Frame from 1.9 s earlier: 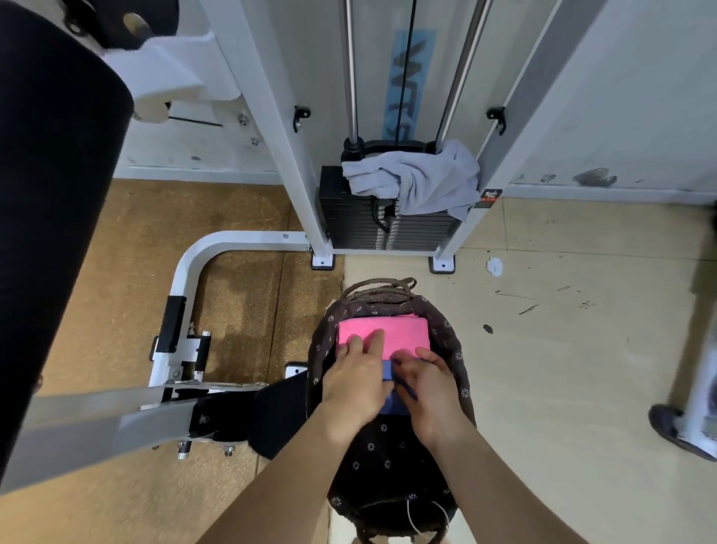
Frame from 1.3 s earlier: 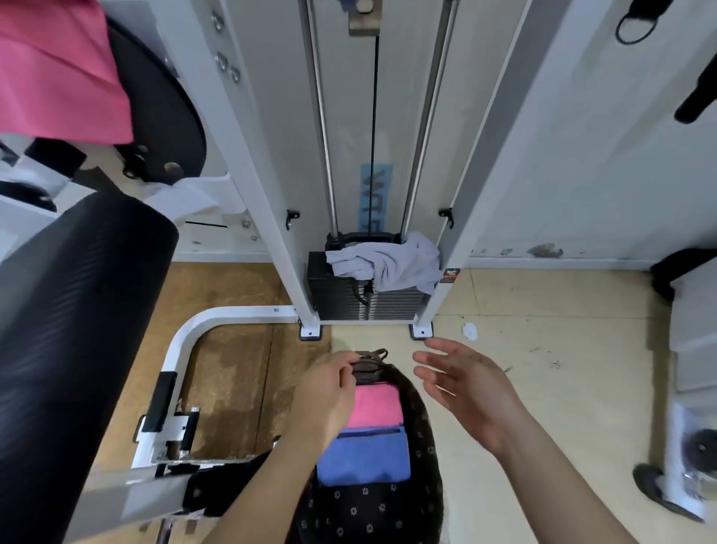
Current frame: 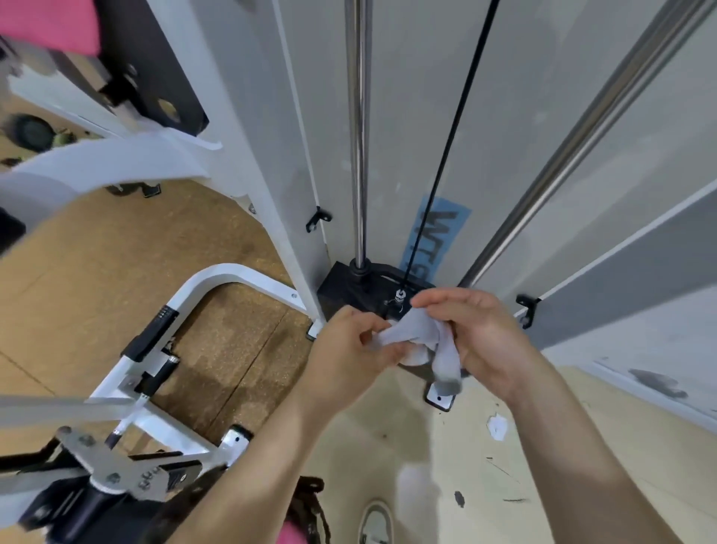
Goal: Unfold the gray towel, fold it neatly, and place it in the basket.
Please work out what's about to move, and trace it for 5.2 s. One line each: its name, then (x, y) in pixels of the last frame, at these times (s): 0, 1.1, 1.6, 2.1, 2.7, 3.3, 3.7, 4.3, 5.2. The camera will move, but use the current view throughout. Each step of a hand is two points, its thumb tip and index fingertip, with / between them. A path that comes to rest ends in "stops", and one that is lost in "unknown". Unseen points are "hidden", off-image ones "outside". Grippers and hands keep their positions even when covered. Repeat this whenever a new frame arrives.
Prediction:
gray towel: (426, 340) hidden hidden hidden hidden hidden hidden hidden outside

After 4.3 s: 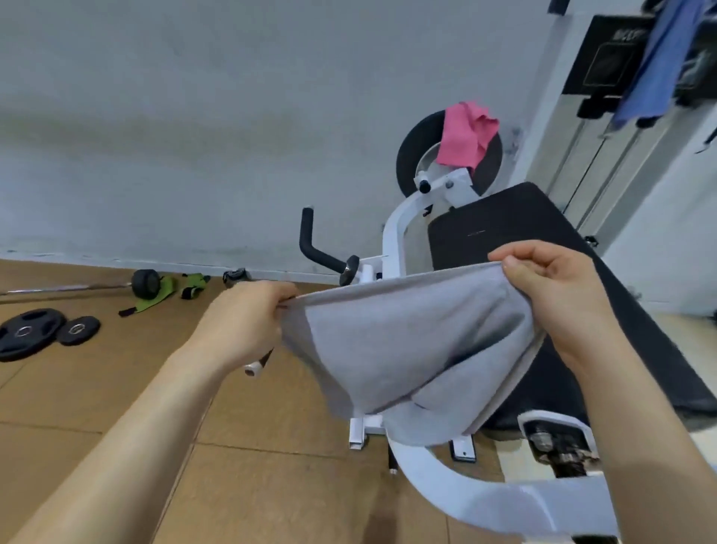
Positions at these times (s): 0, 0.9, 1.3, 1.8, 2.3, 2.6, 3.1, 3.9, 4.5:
gray towel: (414, 342) (491, 271) (497, 257) (502, 246) (493, 263) (490, 252) (496, 251) (511, 228) (527, 268)
left hand: (270, 311)/(292, 316) (479, 168)/(480, 169) (518, 173)/(519, 176) (470, 197)/(476, 198) (436, 215)/(437, 216) (446, 212)/(449, 210) (476, 307)/(484, 292) (524, 301)/(530, 295) (475, 355)/(504, 368)
right hand: (503, 260)/(489, 257) (551, 244)/(549, 255) (573, 227)/(576, 240) (579, 233)/(583, 227) (510, 249)/(525, 235) (519, 228)/(531, 208) (515, 337)/(550, 326) (582, 270)/(589, 280) (654, 350)/(670, 311)

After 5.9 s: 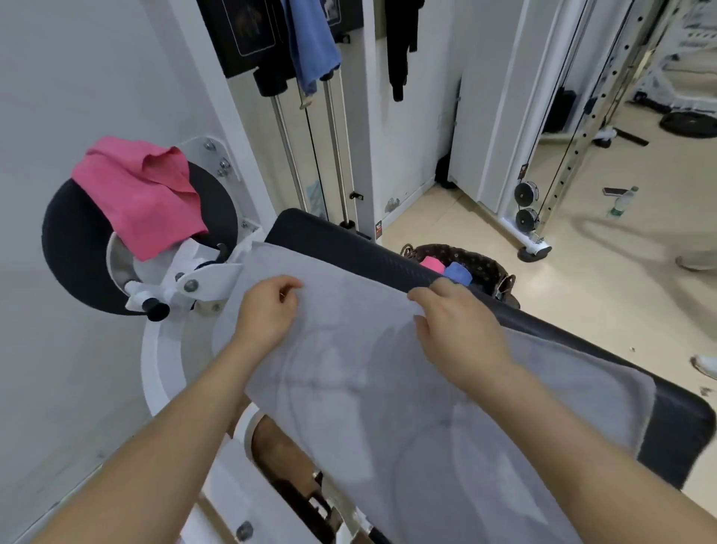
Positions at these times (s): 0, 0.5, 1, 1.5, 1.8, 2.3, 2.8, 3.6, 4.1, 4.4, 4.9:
gray towel: (409, 398) (381, 371) (388, 350) (387, 351) (392, 365) (407, 387) (359, 358) (291, 313) (304, 309) (306, 309) (254, 298)
left hand: (290, 292)/(301, 285) (263, 240)/(268, 241) (288, 197)/(295, 202) (438, 386)/(447, 385) outside/(544, 542) (506, 539)/outside (321, 436)/(325, 443) (195, 330)/(200, 324) (211, 322)/(214, 325) (214, 325)/(211, 324) (144, 320)/(148, 319)
right hand: (422, 310)/(415, 297) (423, 302)/(428, 303) (438, 257)/(447, 269) (513, 363)/(518, 366) (617, 474)/(586, 437) (630, 401)/(609, 410) (467, 279)/(438, 268) (280, 191)/(279, 196) (285, 204)/(288, 203) (287, 205)/(283, 206) (277, 188)/(275, 185)

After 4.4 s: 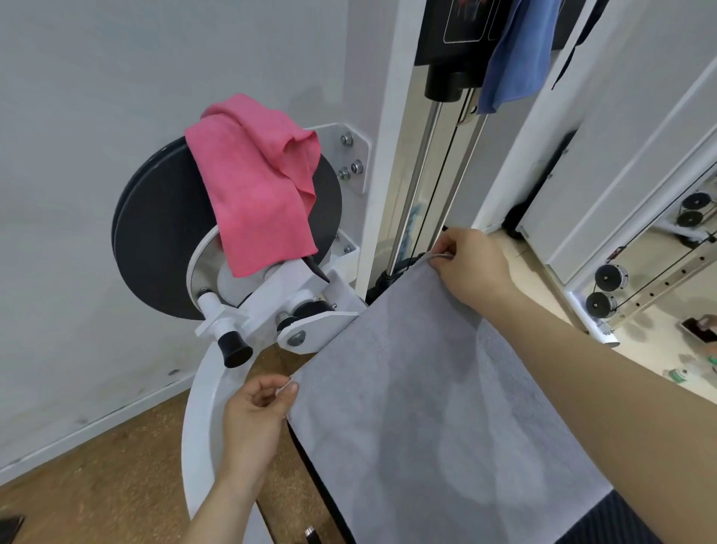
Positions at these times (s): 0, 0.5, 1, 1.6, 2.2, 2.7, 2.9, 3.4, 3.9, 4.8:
gray towel: (437, 415) (455, 460) outside outside outside (568, 540) (560, 540) (567, 542) (567, 543) (620, 519)
left hand: (296, 384)/(292, 382) (246, 412)/(248, 405) (320, 313)/(325, 368) (516, 324)/(513, 331) (538, 318)/(527, 310) (354, 487)/(347, 459) (349, 496)/(346, 485) (349, 487)/(341, 475) (353, 514)/(368, 503) (509, 322)/(507, 320)
right hand: (440, 255)/(434, 254) (558, 290)/(558, 283) unknown

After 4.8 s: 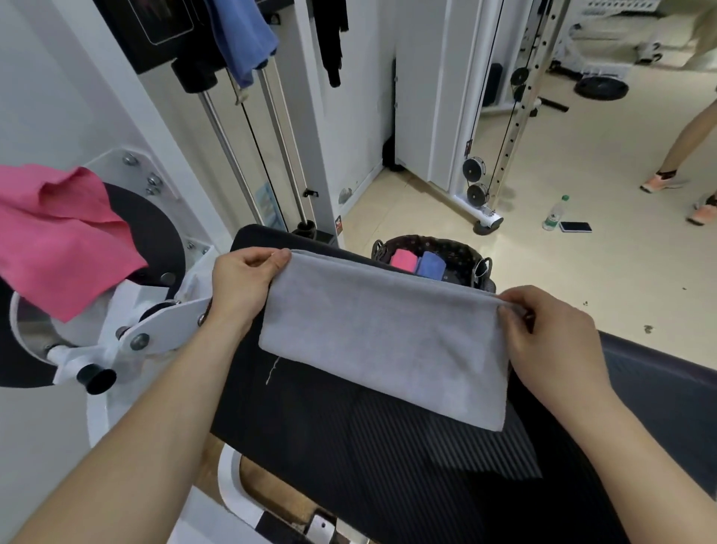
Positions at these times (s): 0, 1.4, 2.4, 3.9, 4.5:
gray towel: (387, 337) (372, 309) (361, 411) (382, 395) (375, 390)
left hand: (287, 248)/(286, 247) (249, 270)/(263, 262) (400, 540)/(409, 484) (281, 489)/(277, 484) (280, 485)/(264, 440)
right hand: (508, 308)/(494, 301) (472, 262)/(465, 260) (436, 353)/(418, 351) outside outside/(355, 539)

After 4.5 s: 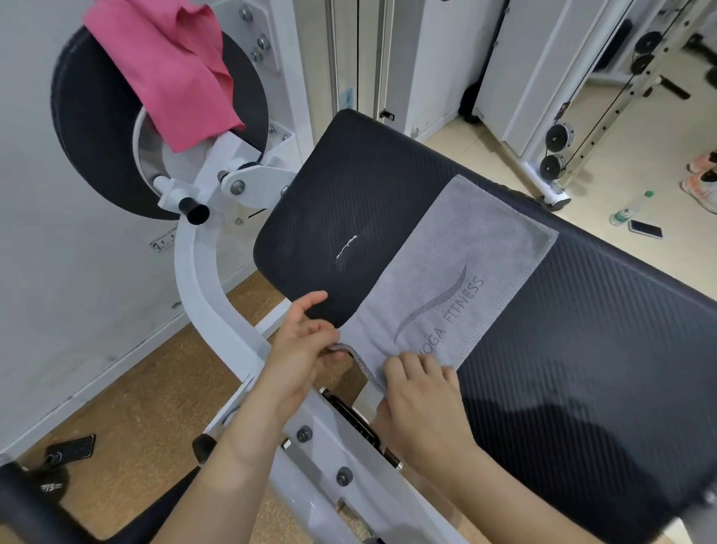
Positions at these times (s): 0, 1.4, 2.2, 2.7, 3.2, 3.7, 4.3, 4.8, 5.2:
gray towel: (446, 280) (437, 297) (436, 295) (450, 285) (447, 288) (454, 347) (447, 335) (452, 328) (446, 318)
left hand: (344, 333)/(335, 296) (428, 240)/(431, 231) (443, 225)/(435, 221) (440, 347)/(437, 284) (400, 339)/(428, 303) (439, 394)/(448, 378) (414, 337)/(420, 317) (427, 355)/(435, 324) (421, 342)/(432, 316)
right hand: (392, 399)/(395, 392) (493, 265)/(483, 258) (506, 269)/(487, 278) (457, 344)/(468, 298) (441, 380)/(458, 320) (507, 403)/(494, 401) (486, 331)/(485, 333) (482, 317)/(515, 312) (469, 382)/(462, 323)

